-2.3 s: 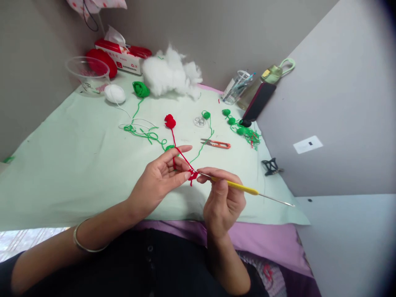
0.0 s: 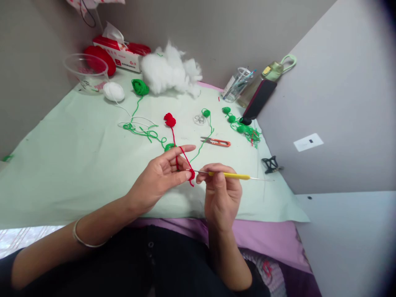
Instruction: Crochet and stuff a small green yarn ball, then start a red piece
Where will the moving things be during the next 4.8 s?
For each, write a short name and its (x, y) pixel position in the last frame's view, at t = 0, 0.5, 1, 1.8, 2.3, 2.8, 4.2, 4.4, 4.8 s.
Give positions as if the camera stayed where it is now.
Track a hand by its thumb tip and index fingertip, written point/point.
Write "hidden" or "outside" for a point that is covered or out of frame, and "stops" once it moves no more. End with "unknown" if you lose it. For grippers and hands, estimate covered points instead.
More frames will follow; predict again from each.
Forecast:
yellow-handled crochet hook: (231, 176) (232, 176) (232, 170) (215, 159) (193, 146) (188, 134) (179, 143) (179, 144) (179, 131)
small red crochet piece: (191, 175) (193, 176) (191, 179) (186, 165) (169, 133) (171, 122) (170, 130) (170, 131) (171, 134)
left hand: (194, 170)/(195, 146) (199, 173)/(199, 148) (198, 177)/(202, 155) (192, 156)/(189, 159) (173, 122)/(168, 129) (176, 113)/(173, 121) (175, 140)/(171, 138) (175, 139)/(171, 139) (175, 129)/(174, 132)
right hand: (218, 172)/(209, 170) (218, 171)/(208, 170) (226, 167)/(216, 170) (191, 166)/(190, 158) (176, 148)/(175, 155) (181, 116)/(181, 135) (180, 116)/(187, 131) (182, 116)/(189, 130) (182, 127)/(179, 123)

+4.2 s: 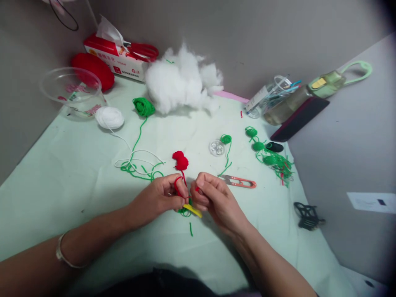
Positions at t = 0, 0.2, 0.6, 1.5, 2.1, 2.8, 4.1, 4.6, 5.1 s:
yellow-handled crochet hook: (192, 210) (192, 212) (193, 196) (196, 180) (193, 200) (202, 197) (208, 196) (198, 197) (201, 197)
small red crochet piece: (181, 191) (180, 192) (182, 200) (182, 198) (185, 197) (184, 193) (185, 193) (183, 197) (179, 196)
left hand: (186, 203)/(181, 200) (187, 202)/(182, 201) (188, 193)/(186, 194) (190, 191)/(184, 192) (188, 190)/(185, 191) (188, 189)/(180, 192) (186, 191)/(178, 192) (189, 188)/(179, 190) (186, 191)/(171, 188)
right hand: (196, 179)/(204, 195) (199, 177)/(207, 193) (197, 185)/(193, 176) (186, 204)/(180, 202) (189, 190)/(190, 193) (188, 192)/(186, 196) (192, 191)/(192, 196) (190, 193)/(186, 198) (203, 184)/(204, 186)

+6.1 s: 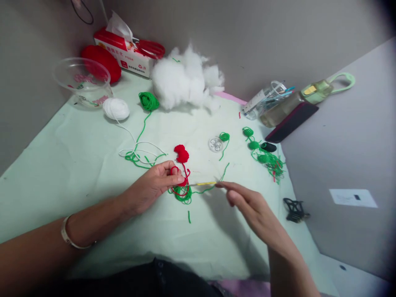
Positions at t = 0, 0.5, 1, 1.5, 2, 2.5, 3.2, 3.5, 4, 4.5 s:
yellow-handled crochet hook: (206, 183) (202, 174) (201, 174) (200, 169) (197, 179) (194, 186) (225, 232) (242, 254) hidden (295, 167)
small red crochet piece: (183, 181) (184, 180) (183, 181) (181, 176) (184, 172) (186, 178) (177, 206) (193, 219) hidden (240, 177)
orange thread snips: (220, 185) (200, 180) (197, 184) (232, 156) (229, 146) stops
white yarn strand: (143, 145) (143, 145) (143, 145) (143, 145) (143, 145) (143, 145) (143, 145) (143, 145) (154, 144) (211, 135)
left hand: (188, 177)/(174, 178) (188, 177)/(174, 177) (187, 177)/(173, 177) (186, 173)/(173, 173) (184, 169)/(188, 170) (189, 173)/(189, 179) (196, 184)/(181, 181) (171, 189)/(171, 199) (149, 146)/(151, 146) (200, 128)/(195, 140)
right hand: (229, 190)/(218, 185) (205, 178)/(197, 186) (197, 183)/(194, 193) (224, 159)/(230, 145) (198, 181)/(190, 174) (193, 190)/(184, 192) (185, 208)/(170, 205) (195, 221)/(197, 224) unknown

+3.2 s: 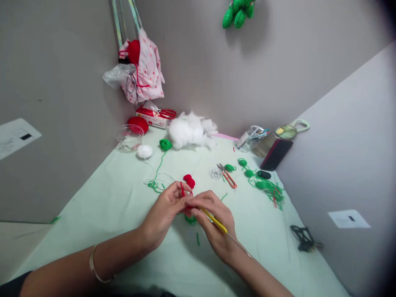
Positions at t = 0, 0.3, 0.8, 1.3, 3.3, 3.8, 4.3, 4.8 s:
yellow-handled crochet hook: (217, 223) (225, 233) (284, 235) (244, 182) (231, 200) (226, 198) (244, 197) (242, 203)
small red crochet piece: (189, 209) (198, 215) (257, 233) (220, 188) (213, 209) (209, 204) (225, 203) (218, 207)
white yarn strand: (160, 176) (160, 176) (168, 174) (208, 167) (194, 194) (191, 190) (211, 188) (211, 186)
left hand: (199, 194)/(191, 195) (186, 196)/(185, 205) (167, 176)/(168, 176) (199, 164)/(197, 170) unknown
right hand: (193, 211)/(185, 205) (199, 216)/(200, 216) (267, 235)/(267, 231) (215, 178)/(213, 170) (209, 198)/(206, 202) (208, 194)/(202, 196) (222, 195)/(217, 196) (214, 196)/(212, 197)

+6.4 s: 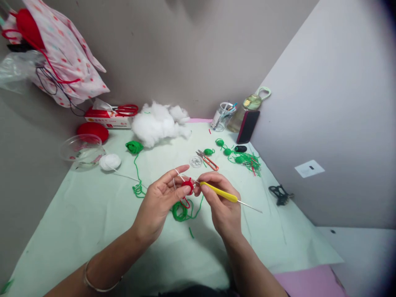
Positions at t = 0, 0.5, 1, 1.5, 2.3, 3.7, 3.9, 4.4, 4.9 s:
yellow-handled crochet hook: (222, 193) (225, 186) (207, 226) (224, 202) (224, 184) (232, 180) (237, 185) (240, 188) (243, 193)
small red crochet piece: (187, 187) (200, 192) (192, 197) (193, 195) (190, 193) (194, 189) (194, 191) (194, 193) (195, 194)
white yarn strand: (181, 176) (182, 178) (186, 177) (184, 179) (183, 178) (188, 179) stops
left hand: (192, 184)/(189, 166) (191, 182)/(192, 170) (192, 188)/(196, 169) (194, 188)/(195, 169) (194, 186)/(192, 167) (194, 184)/(198, 173) (192, 184)/(198, 173) (197, 192)/(196, 172) (194, 188)/(198, 174)
right hand: (202, 185)/(200, 180) (207, 184)/(200, 182) (198, 199)/(188, 195) (199, 194)/(196, 185) (210, 183)/(200, 181) (221, 179)/(212, 182) (223, 185)/(212, 186) (222, 185)/(212, 185) (224, 190)/(213, 190)

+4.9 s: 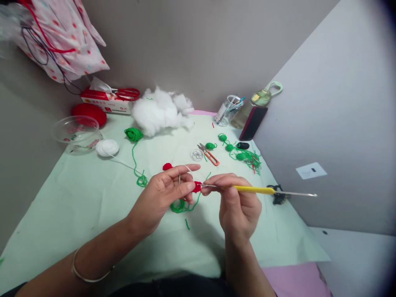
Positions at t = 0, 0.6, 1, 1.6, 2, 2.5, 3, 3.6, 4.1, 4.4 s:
yellow-handled crochet hook: (251, 190) (251, 199) (251, 197) (234, 221) (236, 202) (228, 184) (222, 185) (233, 192) (231, 210) (228, 215)
small red crochet piece: (197, 187) (194, 185) (194, 185) (190, 180) (196, 185) (202, 186) (203, 196) (204, 188) (198, 188) (199, 187)
white yarn strand: (191, 172) (189, 170) (189, 170) (181, 165) (184, 168) (186, 166) (185, 170) (183, 166) (189, 168) (190, 168)
left hand: (197, 181)/(201, 166) (198, 183)/(199, 164) (197, 182)/(197, 165) (197, 180)/(194, 161) (198, 184)/(195, 164) (187, 169)/(191, 161) (188, 172)/(190, 160) (188, 174)/(189, 162) (197, 180)/(195, 164) (198, 177)/(198, 163)
right hand: (230, 185)/(218, 184) (223, 191)/(211, 187) (226, 191)/(217, 186) (205, 197)/(197, 190) (210, 189)/(202, 183) (206, 182)/(208, 179) (204, 191)/(203, 188) (207, 185)/(206, 183) (204, 190)/(201, 185) (203, 190)/(201, 186)

